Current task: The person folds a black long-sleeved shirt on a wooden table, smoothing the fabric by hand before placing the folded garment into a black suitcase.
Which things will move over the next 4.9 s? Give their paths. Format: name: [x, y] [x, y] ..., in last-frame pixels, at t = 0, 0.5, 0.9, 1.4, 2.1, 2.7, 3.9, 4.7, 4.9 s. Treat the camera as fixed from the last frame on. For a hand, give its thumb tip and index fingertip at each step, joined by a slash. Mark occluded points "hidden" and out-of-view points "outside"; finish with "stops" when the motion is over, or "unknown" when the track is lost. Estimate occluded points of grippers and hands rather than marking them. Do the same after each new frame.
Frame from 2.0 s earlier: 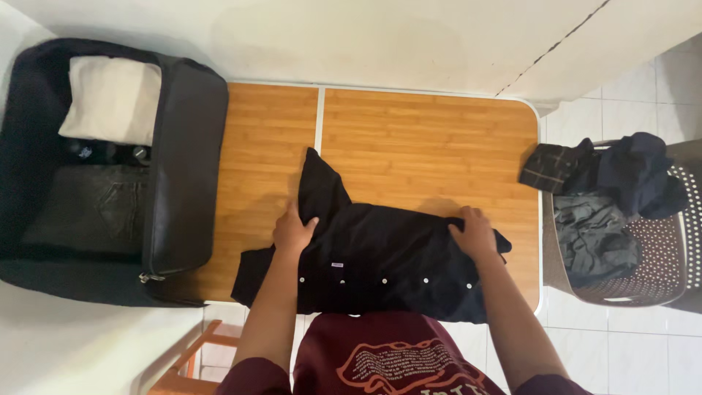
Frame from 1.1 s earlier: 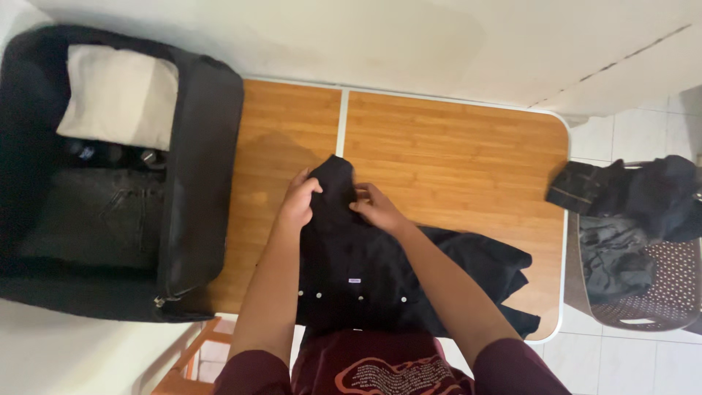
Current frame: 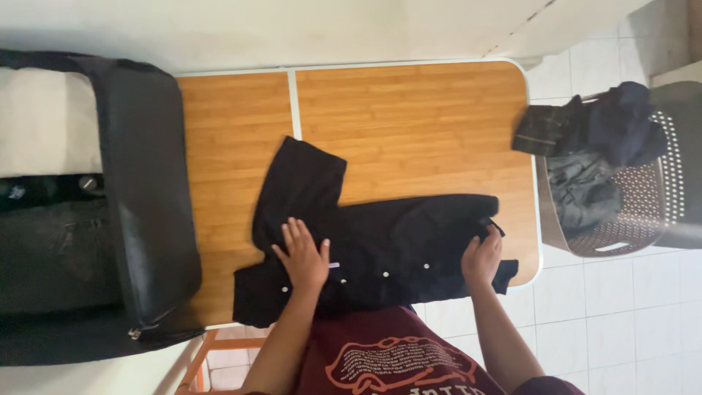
black button-up shirt: [380, 261] [353, 256] [359, 257] [364, 256] [373, 261] [379, 255] [371, 244] [364, 219] [364, 223]
left hand: [326, 241]/[297, 221] [297, 226]/[264, 209] [340, 221]/[336, 201] [452, 247]/[447, 228] [446, 214]/[444, 205] [340, 214]/[315, 197] [331, 185]/[296, 154] [307, 243]/[285, 225] [295, 264]/[264, 250]
right hand: [477, 238]/[491, 227] [486, 230]/[489, 231] [471, 211]/[479, 192] [466, 211]/[463, 223] [471, 236]/[449, 243] [491, 216]/[503, 217] [414, 197]/[429, 170] [398, 231]/[406, 205] [416, 248]/[423, 222]

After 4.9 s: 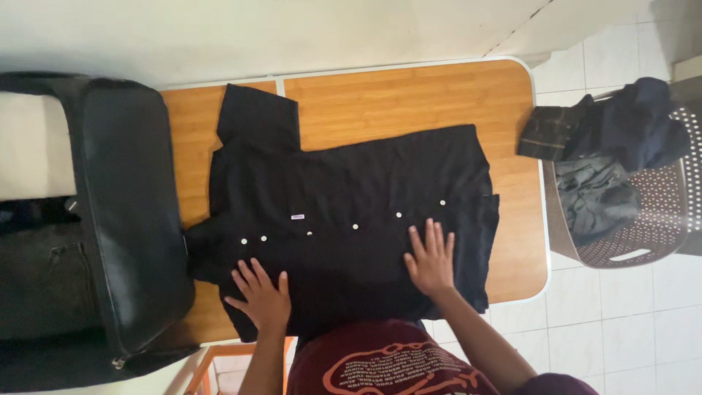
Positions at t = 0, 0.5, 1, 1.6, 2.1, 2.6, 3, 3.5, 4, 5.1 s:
black button-up shirt: [354, 228] [356, 225] [356, 225] [363, 216] [361, 218] [362, 224] [366, 228] [365, 234] [357, 240] [359, 241]
left hand: [282, 273]/[251, 260] [277, 283]/[248, 269] [270, 321]/[243, 316] [264, 332]/[267, 338] [262, 329]/[261, 333] [252, 329]/[241, 321] [259, 313]/[259, 333] [251, 321]/[237, 333] [263, 308]/[231, 303] [263, 307]/[234, 305]
right hand: [406, 254]/[413, 227] [480, 240]/[502, 221] [486, 296]/[509, 280] [499, 291]/[491, 294] [494, 293]/[491, 299] [498, 296]/[502, 290] [498, 267]/[509, 271] [511, 251]/[515, 252] [490, 211]/[496, 213] [476, 173]/[480, 174]

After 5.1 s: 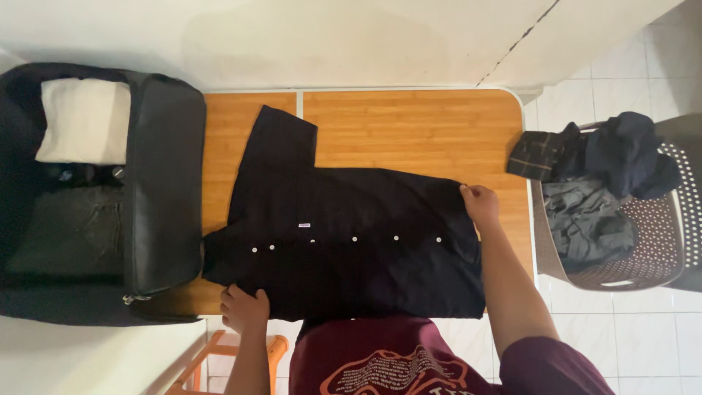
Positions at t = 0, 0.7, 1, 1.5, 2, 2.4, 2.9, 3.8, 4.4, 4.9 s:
left hand: [258, 293]/[233, 287] [254, 291]/[229, 286] [262, 258]/[243, 246] [299, 186]/[291, 169] [316, 163]/[288, 145] [307, 149]/[301, 152] [307, 164]/[300, 151] [311, 170]/[299, 148] [254, 270]/[240, 251] [261, 265]/[245, 254]
right hand: [465, 185]/[470, 188] [474, 172]/[477, 165] [472, 167]/[484, 165] [479, 158]/[477, 162] [470, 174]/[473, 158] [406, 183]/[410, 163] [375, 214]/[376, 200] [482, 215]/[488, 213] [452, 225]/[452, 220] [478, 247]/[493, 245]

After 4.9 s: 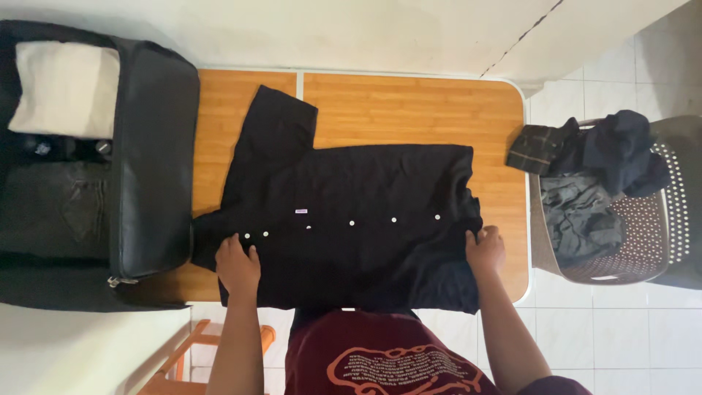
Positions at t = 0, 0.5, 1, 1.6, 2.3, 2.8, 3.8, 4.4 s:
black button-up shirt: [351, 225] [347, 226] [347, 222] [347, 224] [348, 230] [347, 231] [350, 225] [355, 205]
left hand: [252, 247]/[235, 235] [255, 252]/[231, 236] [246, 239]/[233, 228] [246, 224]/[224, 219] [251, 227]/[235, 222] [249, 227]/[233, 222] [307, 148]/[309, 135] [317, 125]/[311, 117]
right hand: [471, 233]/[486, 231] [487, 234]/[494, 236] [453, 210]/[445, 219] [457, 213]/[454, 215] [443, 234]/[451, 246] [459, 238]/[460, 238] [464, 170]/[475, 157] [468, 139]/[467, 143]

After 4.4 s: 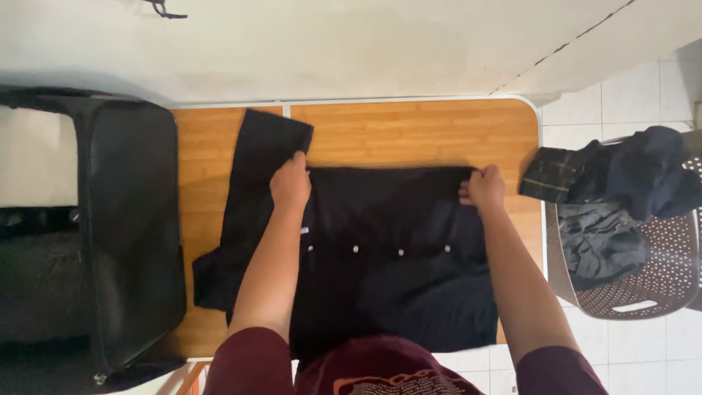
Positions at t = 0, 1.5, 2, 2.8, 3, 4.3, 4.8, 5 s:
black button-up shirt: [355, 251] [360, 228] [364, 230] [360, 230] [359, 231] [364, 242] stops
left hand: [308, 173]/[302, 165] [317, 345]/[291, 318] [317, 369]/[301, 336] [308, 362]/[303, 347] [308, 363]/[303, 347] [311, 367]/[307, 361] [306, 362]/[295, 363] [272, 351]/[246, 358]
right hand: [474, 174]/[473, 177] [454, 310]/[467, 287] [503, 228]/[518, 231] [516, 222]/[523, 217] [506, 218]/[511, 224] [491, 314]/[493, 311] [497, 317]/[492, 315] [500, 322]/[498, 325]

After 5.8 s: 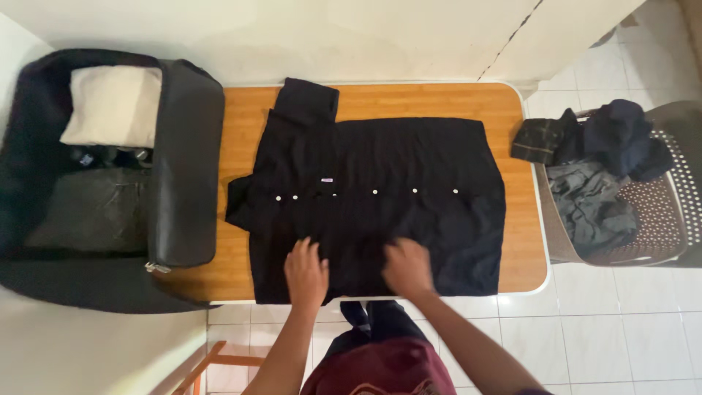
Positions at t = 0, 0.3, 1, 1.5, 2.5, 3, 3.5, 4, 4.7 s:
left hand: [320, 259]/[311, 245] [344, 260]/[329, 236] [332, 246]/[322, 227] [332, 242]/[327, 219] [342, 169]/[338, 150] [343, 167]/[336, 146] [342, 164]/[335, 142] [341, 164]/[334, 142] [306, 151]/[298, 135]
right hand: [391, 262]/[389, 250] [356, 267]/[356, 241] [379, 254]/[380, 233] [436, 234]/[446, 211] [347, 181]/[345, 161] [452, 164]/[463, 142] [378, 151]/[383, 128] [447, 129]/[457, 106] [385, 152]/[392, 129]

